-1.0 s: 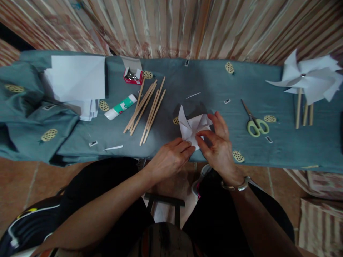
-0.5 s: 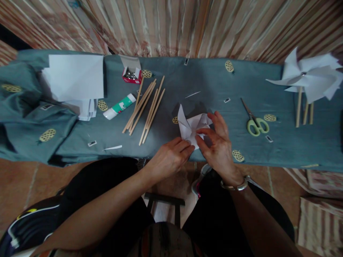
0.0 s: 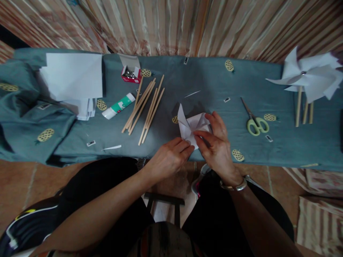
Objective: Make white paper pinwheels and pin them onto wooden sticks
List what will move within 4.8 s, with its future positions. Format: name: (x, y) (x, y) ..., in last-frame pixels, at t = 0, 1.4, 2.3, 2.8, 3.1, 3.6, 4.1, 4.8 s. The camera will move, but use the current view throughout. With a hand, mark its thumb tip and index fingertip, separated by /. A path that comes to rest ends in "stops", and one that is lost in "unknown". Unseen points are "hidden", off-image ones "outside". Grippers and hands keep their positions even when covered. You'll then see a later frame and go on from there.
left hand: (189, 155)/(193, 149) (187, 148)/(186, 140) (181, 128)/(184, 125) (194, 130)/(194, 125) (203, 141)/(195, 126) (197, 136)/(191, 125) (198, 138)/(194, 128) (196, 131)/(189, 121)
right hand: (198, 137)/(193, 134) (200, 145)/(190, 135) (201, 140)/(192, 135) (198, 150)/(196, 135) (183, 162)/(195, 133) (186, 168)/(198, 135) (194, 172)/(202, 138) (223, 136)/(225, 118)

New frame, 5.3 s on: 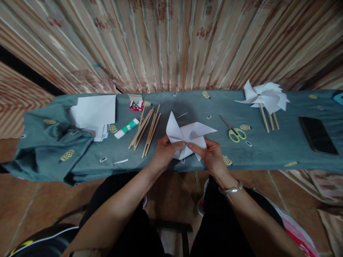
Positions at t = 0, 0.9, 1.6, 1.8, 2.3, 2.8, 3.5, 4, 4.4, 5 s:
white paper pinwheel without a stick: (186, 140) (185, 137) (185, 140) (186, 141) (178, 140) (104, 110) (66, 114) (71, 114) (75, 113) (77, 112)
left hand: (188, 143)/(184, 138) (187, 139)/(182, 135) (188, 144)/(183, 140) (186, 144)/(182, 141) (178, 143)/(174, 138) (107, 113)/(103, 109) (71, 116)/(61, 111) (76, 117)/(65, 111) (81, 116)/(68, 108) (82, 116)/(70, 109)
right hand: (186, 145)/(187, 143) (187, 143)/(186, 139) (184, 146)/(188, 149) (182, 148)/(186, 148) (198, 142)/(191, 140) (164, 134)/(163, 136) (135, 107)/(136, 107) (134, 106)/(134, 106) (133, 104)/(134, 106) (136, 103)/(135, 106)

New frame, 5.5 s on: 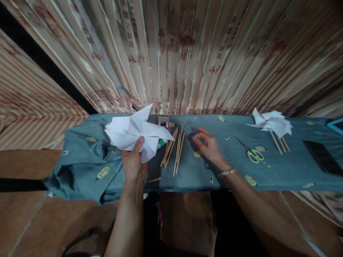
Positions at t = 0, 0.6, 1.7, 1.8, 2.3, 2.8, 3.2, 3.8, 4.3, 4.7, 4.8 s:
white paper pinwheel without a stick: (141, 133) (195, 139) (210, 140) (211, 140) (214, 142) (227, 147) (229, 150) (230, 153) stops
left hand: (146, 137)/(138, 131) (201, 142)/(193, 138) (214, 142)/(207, 137) (215, 142)/(208, 138) (218, 145)/(212, 142) (229, 153)/(225, 152) (233, 155)/(229, 155) (235, 157)/(230, 157) (233, 159)/(228, 157) stops
right hand: (194, 137)/(192, 140) (219, 158)/(217, 159) (223, 159)/(219, 161) (223, 159)/(219, 161) (241, 157)/(238, 157) (233, 160)/(230, 159) (233, 160)/(232, 158) (235, 161)/(234, 159) (234, 162)/(234, 161) (234, 162)/(232, 161) (234, 162)/(231, 161)

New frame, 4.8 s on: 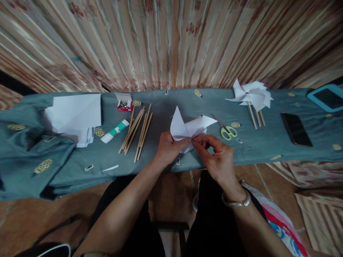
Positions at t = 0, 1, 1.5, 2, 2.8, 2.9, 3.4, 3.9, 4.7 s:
white paper pinwheel without a stick: (190, 133) (190, 135) (190, 135) (190, 136) (189, 141) (189, 140) (188, 140) (188, 139) (178, 130)
left hand: (192, 139)/(190, 138) (191, 141)/(190, 139) (191, 142)/(190, 140) (191, 143)/(190, 140) (192, 145)/(187, 140) (192, 145)/(187, 139) (192, 145)/(186, 140) (190, 142)/(187, 138) (181, 129)/(175, 126)
right hand: (196, 143)/(193, 142) (195, 145)/(192, 146) (195, 145)/(193, 148) (194, 146)/(194, 149) (193, 147)/(193, 149) (193, 147)/(193, 148) (194, 147)/(192, 148) (193, 146)/(191, 148) (205, 145)/(203, 133)

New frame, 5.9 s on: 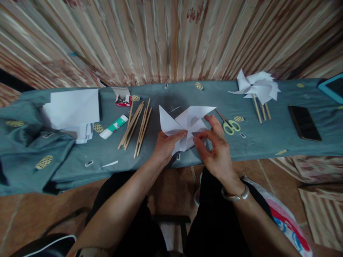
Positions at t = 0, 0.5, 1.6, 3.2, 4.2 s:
white paper pinwheel without a stick: (186, 130) (187, 130) (188, 130) (198, 136) (191, 140)
left hand: (189, 133)/(184, 130) (190, 133)/(185, 129) (190, 133)/(185, 130) (191, 149)/(184, 121) (186, 141)/(187, 141)

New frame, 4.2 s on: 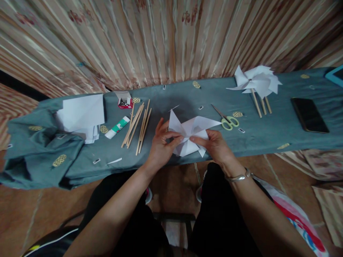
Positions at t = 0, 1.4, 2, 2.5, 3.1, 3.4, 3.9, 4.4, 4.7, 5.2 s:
white paper pinwheel without a stick: (188, 136) (192, 137) (198, 132) (199, 133) (200, 130) (204, 130) (205, 135) (197, 130) (192, 128) (191, 129)
left hand: (183, 138)/(184, 138) (190, 140)/(188, 140) (171, 116)/(173, 114) (199, 135)/(196, 133) (205, 133)/(199, 129) (208, 131)/(200, 127) (208, 137)/(201, 134) (197, 129)/(192, 126) (190, 125)/(187, 122) (192, 126)/(190, 125)
right hand: (189, 139)/(191, 139) (192, 140)/(193, 141) (200, 134)/(201, 135) (202, 136)/(202, 136) (204, 131)/(204, 133) (206, 131)/(208, 133) (207, 138)/(209, 140) (223, 126)/(220, 122) (218, 145)/(224, 127) (194, 144)/(190, 145)

